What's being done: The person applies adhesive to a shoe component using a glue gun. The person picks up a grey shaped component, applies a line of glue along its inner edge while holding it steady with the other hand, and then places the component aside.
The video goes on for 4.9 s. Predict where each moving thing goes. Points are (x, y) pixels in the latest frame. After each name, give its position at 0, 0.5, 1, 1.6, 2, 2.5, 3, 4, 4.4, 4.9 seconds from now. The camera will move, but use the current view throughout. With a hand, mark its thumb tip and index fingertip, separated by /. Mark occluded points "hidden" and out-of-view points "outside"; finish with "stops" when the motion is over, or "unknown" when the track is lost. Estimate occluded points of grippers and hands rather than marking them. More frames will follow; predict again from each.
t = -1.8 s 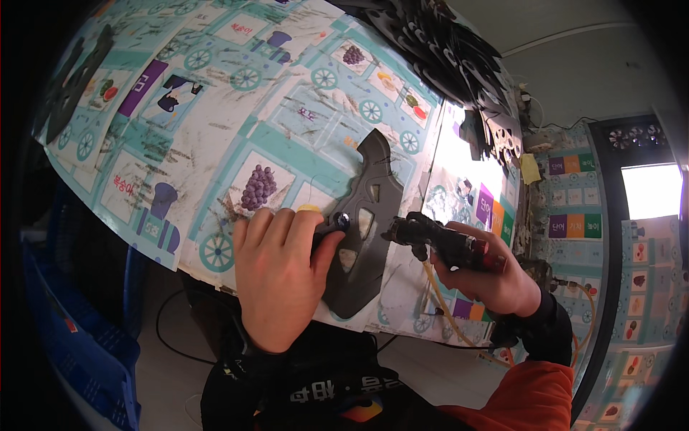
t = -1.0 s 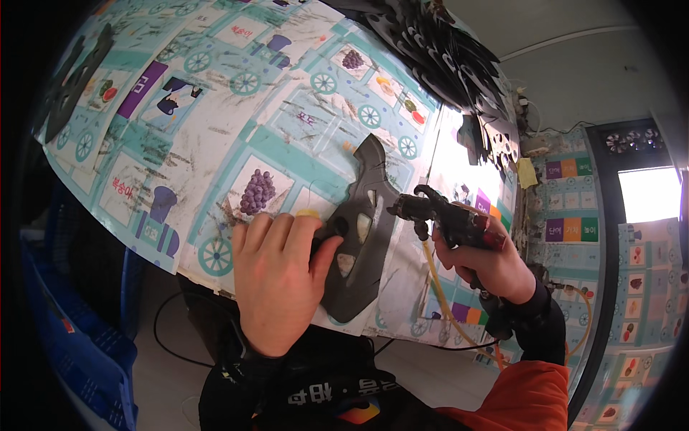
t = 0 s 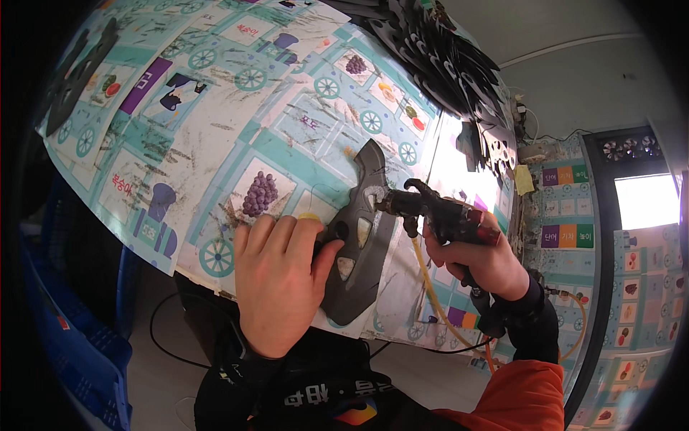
black and red glue gun: (439, 213) (441, 229) (435, 231) (430, 245) (430, 266) (420, 271) (409, 285) (459, 213) (452, 218) (447, 215)
grey shoe component with cutouts: (365, 234) (365, 234) (365, 234) (365, 232) (365, 233) (365, 232) (366, 233) (190, 118) (112, 84) (111, 81)
left hand: (333, 243)/(318, 233) (333, 244)/(318, 234) (333, 243)/(318, 234) (331, 236)/(315, 235) (331, 239)/(315, 236) (318, 234)/(317, 227) (319, 234)/(317, 229) (108, 143)/(96, 109) (89, 87)/(80, 69) (423, 84)/(410, 69)
right hand: (433, 254)/(427, 235) (439, 270)/(430, 251) (431, 268)/(423, 250) (429, 286)/(420, 240) (432, 304)/(423, 258) (425, 301)/(415, 267) (418, 313)/(403, 287) (463, 236)/(471, 215) (449, 239)/(461, 228) (449, 241)/(456, 228)

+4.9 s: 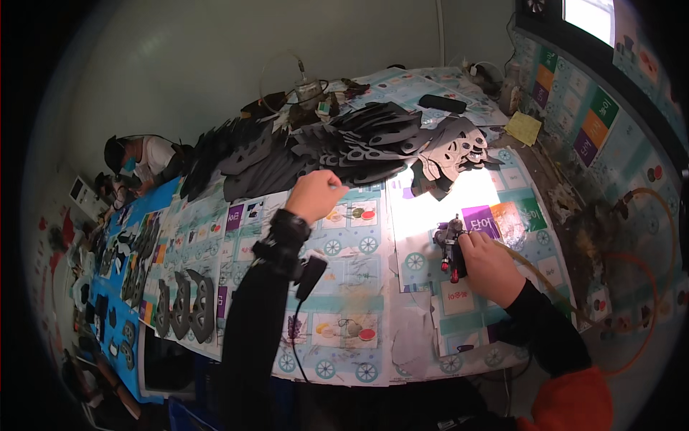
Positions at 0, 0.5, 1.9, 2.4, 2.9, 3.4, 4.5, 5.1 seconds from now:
black and red glue gun: (451, 248) (447, 251) (396, 324) (396, 323) (399, 330) (398, 334) (391, 321) (399, 300)
grey shoe component with cutouts: hidden (381, 155) (343, 307) (353, 310) (339, 308) (342, 315) stops
left hand: (346, 189)/(335, 186) (372, 148)/(368, 158) (327, 339)/(317, 324) (345, 338)/(324, 319) (332, 337)/(323, 323) (333, 338)/(328, 327) (335, 341)/(328, 328) (339, 344)/(330, 328)
right hand: (472, 263)/(466, 251) (467, 266)/(463, 255) (428, 344)/(394, 338) (422, 343)/(393, 332) (411, 348)/(397, 333) (408, 353)/(397, 338) (404, 341)/(390, 324) (410, 328)/(398, 301)

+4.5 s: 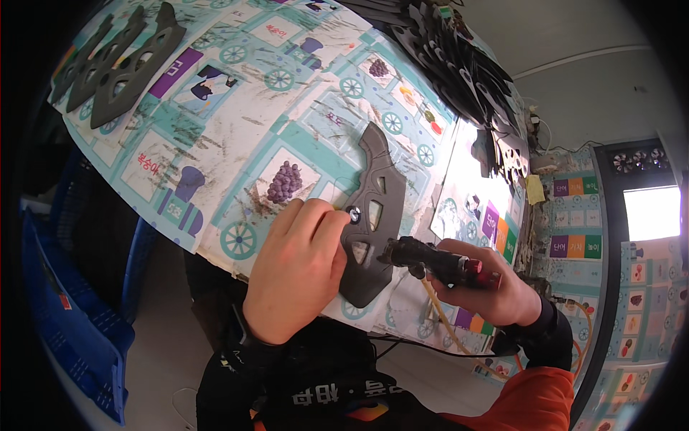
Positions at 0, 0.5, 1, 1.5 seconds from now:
black and red glue gun: (437, 262) (444, 242) (449, 225) (452, 212)
right hand: (443, 294)/(432, 265) (442, 280)/(435, 241) (443, 260)/(437, 243) (446, 249)/(440, 227)

